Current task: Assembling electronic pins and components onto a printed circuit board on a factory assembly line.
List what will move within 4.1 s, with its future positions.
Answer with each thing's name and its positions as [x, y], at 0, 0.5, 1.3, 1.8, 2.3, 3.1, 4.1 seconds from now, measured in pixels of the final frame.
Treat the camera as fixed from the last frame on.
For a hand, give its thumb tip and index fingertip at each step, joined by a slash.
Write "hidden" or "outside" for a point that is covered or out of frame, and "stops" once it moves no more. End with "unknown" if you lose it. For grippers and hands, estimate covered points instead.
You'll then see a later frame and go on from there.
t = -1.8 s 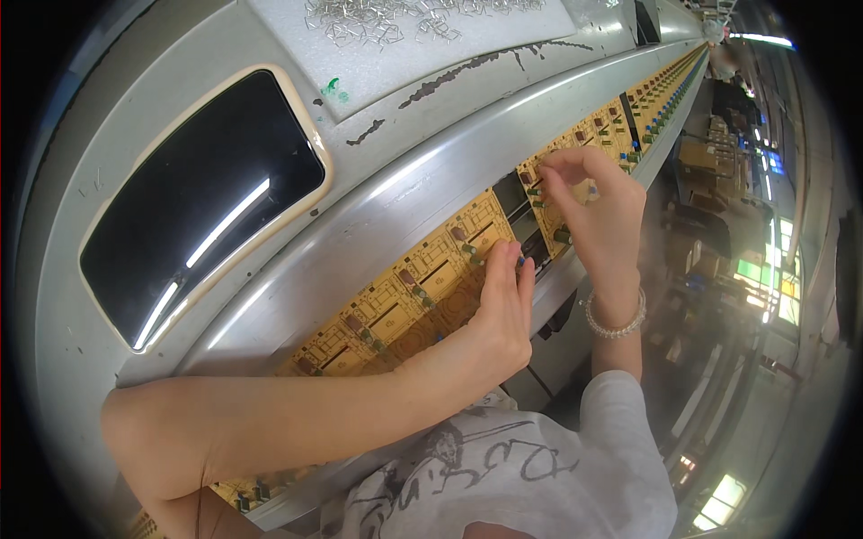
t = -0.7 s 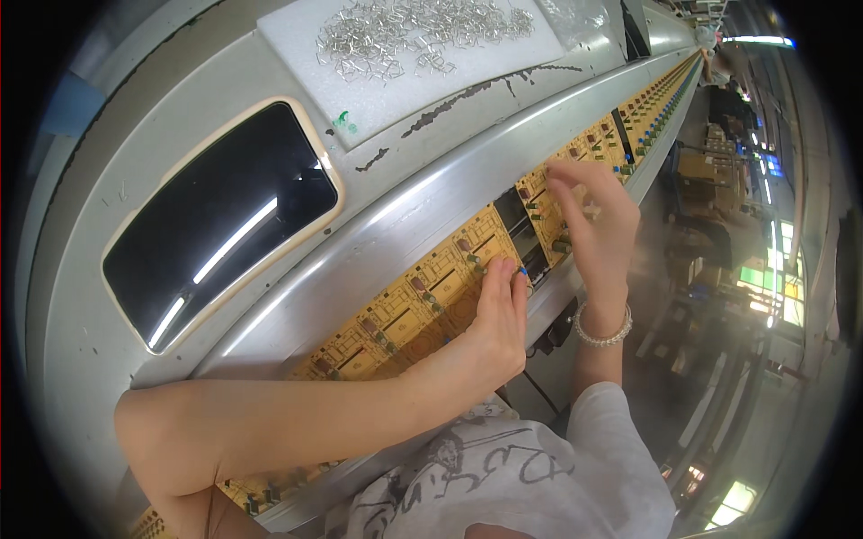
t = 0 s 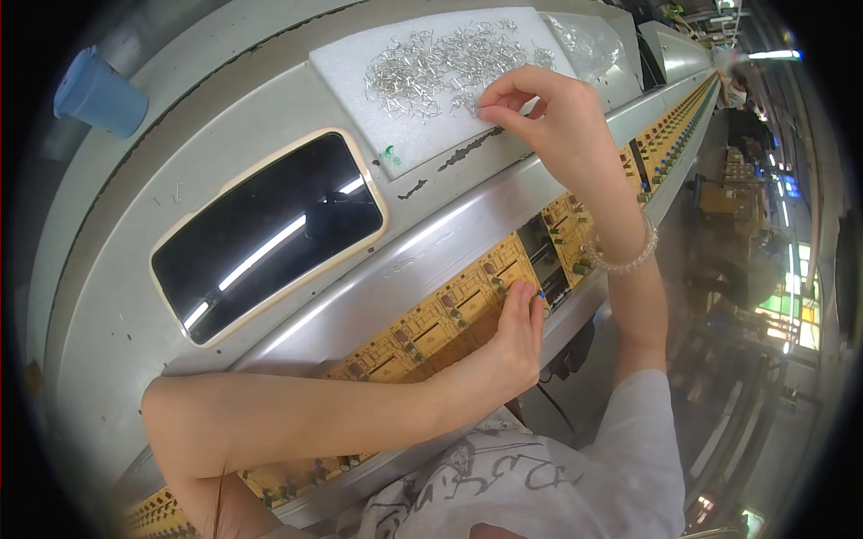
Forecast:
small metal wire pin: [477, 109] [481, 117] [527, 179] [523, 237] [525, 231] hidden hidden
left hand: [518, 350]/[527, 295] [520, 347]/[535, 296] [514, 350]/[535, 301] [497, 356]/[524, 300] [516, 303]/[523, 292] [499, 337]/[541, 301] [507, 355]/[545, 314]
right hand: [487, 109]/[490, 100] [492, 112]/[496, 108] [538, 186]/[532, 168] [527, 246]/[529, 235] [531, 238]/[535, 235] [549, 178]/[548, 150] [530, 210]/[532, 200]

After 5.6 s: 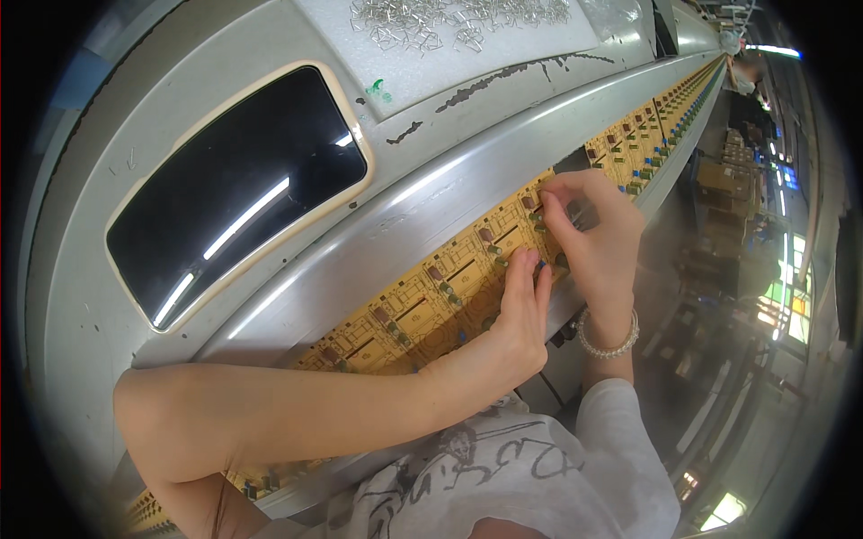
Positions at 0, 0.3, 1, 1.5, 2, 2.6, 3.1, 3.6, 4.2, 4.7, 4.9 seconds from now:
small metal wire pin: hidden hidden hidden hidden [496, 34] [534, 64] [533, 211] [541, 199] [542, 187] hidden hidden
left hand: [514, 318]/[548, 271] [507, 322]/[539, 274] [501, 320]/[534, 269] [501, 325]/[533, 273] [505, 323]/[536, 270] [505, 324]/[536, 273] [507, 325]/[537, 274] [512, 326]/[543, 274] [496, 332]/[525, 279] [505, 331]/[533, 278] [505, 328]/[533, 273]
right hand: [548, 198]/[552, 186] [547, 194]/[552, 186] [554, 191]/[558, 186] [553, 149]/[560, 140] [503, 38]/[509, 29] [540, 71]/[544, 64] [541, 218]/[546, 211] [545, 209]/[550, 206] [554, 186]/[563, 187] [512, 34]/[516, 28] [506, 34]/[517, 41]

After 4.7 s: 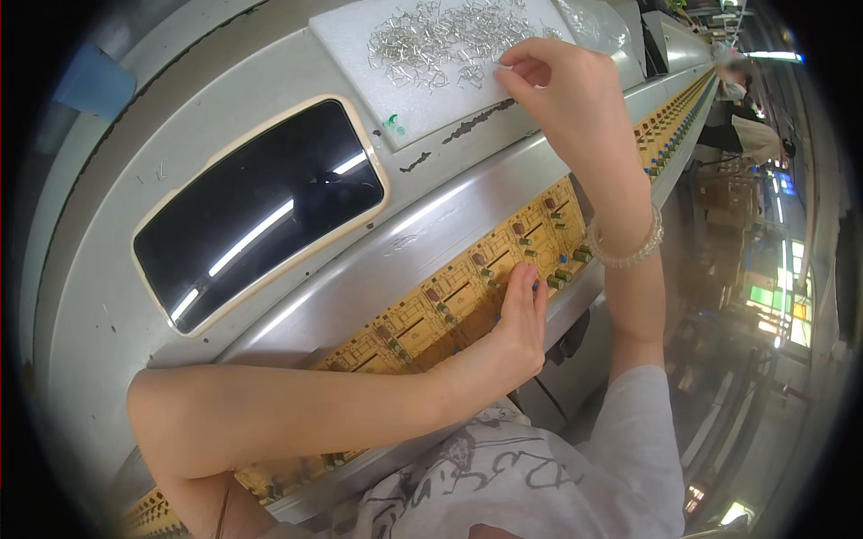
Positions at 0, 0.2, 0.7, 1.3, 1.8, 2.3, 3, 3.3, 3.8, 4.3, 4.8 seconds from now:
small metal wire pin: [498, 67] [495, 70] [528, 140] [534, 216] [535, 210] [527, 202] hidden hidden hidden hidden hidden
small metal wire pin: hidden hidden hidden hidden hidden hidden [499, 55] [509, 68] [530, 72] [536, 63] [519, 93]
right hand: [508, 69]/[511, 62] [502, 69]/[512, 75] [549, 141]/[544, 130] [543, 225]/[544, 210] [543, 214]/[547, 209] [539, 202]/[544, 195] [508, 58]/[511, 53] [520, 69]/[519, 61] [540, 72]/[541, 66] [544, 74]/[544, 66] [532, 96]/[535, 94]

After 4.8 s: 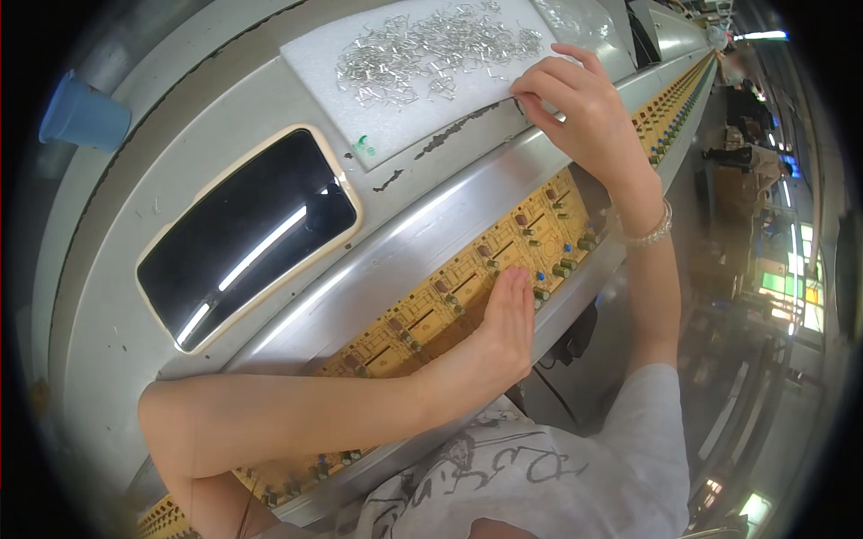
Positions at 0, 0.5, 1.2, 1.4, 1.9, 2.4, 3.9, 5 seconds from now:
small metal wire pin: [512, 93] [521, 232] [518, 225] [521, 220] hidden hidden hidden hidden
small metal wire pin: hidden hidden hidden hidden hidden [507, 74] [527, 219] hidden
left hand: [520, 340]/[521, 282] [516, 337]/[517, 281] [523, 333]/[537, 281] [527, 329]/[544, 282] [515, 334]/[535, 290] [525, 339]/[528, 283] stops
right hand: [525, 95]/[528, 92] [528, 237]/[530, 228] [525, 230]/[526, 227] [526, 228]/[531, 226] [532, 235]/[522, 218] [519, 83]/[514, 73] [538, 225]/[535, 214] [556, 150]/[550, 138]

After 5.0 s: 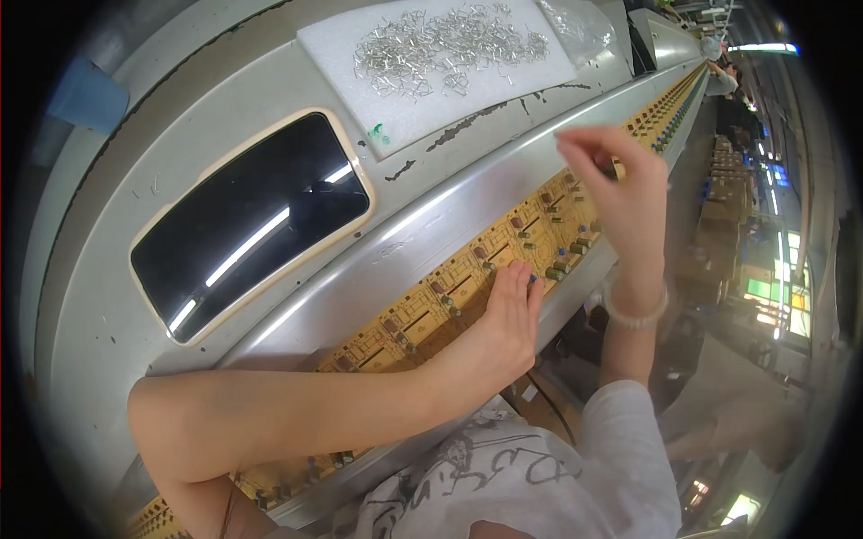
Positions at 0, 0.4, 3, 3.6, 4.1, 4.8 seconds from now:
small metal wire pin: hidden [498, 72] [557, 192] [553, 188] [540, 190] hidden
right hand: [555, 149]/[550, 137] [507, 75]/[510, 71] [556, 217]/[555, 202] [565, 221]/[553, 193] [551, 195]/[554, 191] [556, 183]/[567, 179]

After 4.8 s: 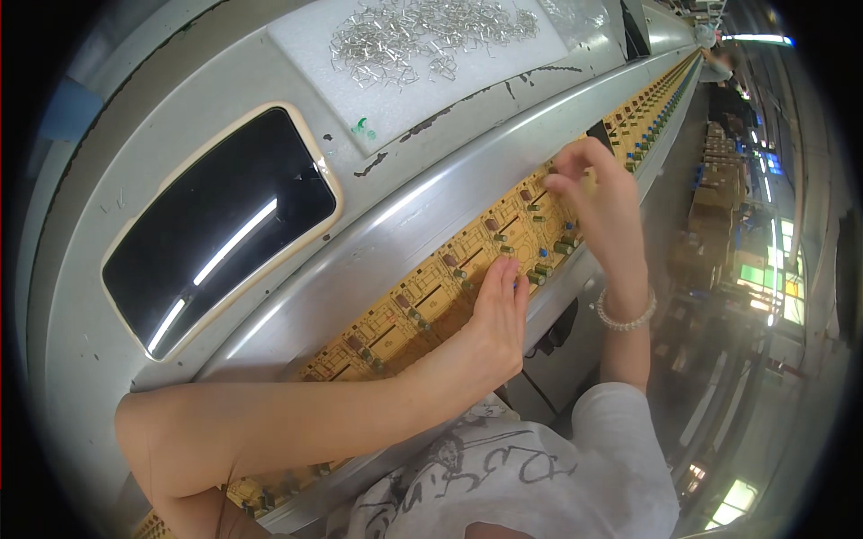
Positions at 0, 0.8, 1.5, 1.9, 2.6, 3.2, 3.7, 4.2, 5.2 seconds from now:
small metal wire pin: hidden hidden [493, 56] [521, 204] [519, 203] hidden hidden hidden hidden
small metal wire pin: hidden hidden hidden hidden hidden hidden hidden [487, 43] [516, 65]
right hand: [551, 173]/[563, 169] [497, 55]/[501, 41] [506, 57]/[506, 56] [527, 208]/[529, 197] [524, 210]/[527, 199] [541, 188]/[556, 163] [525, 95]/[531, 71] [493, 48]/[498, 42] [519, 65]/[521, 59]

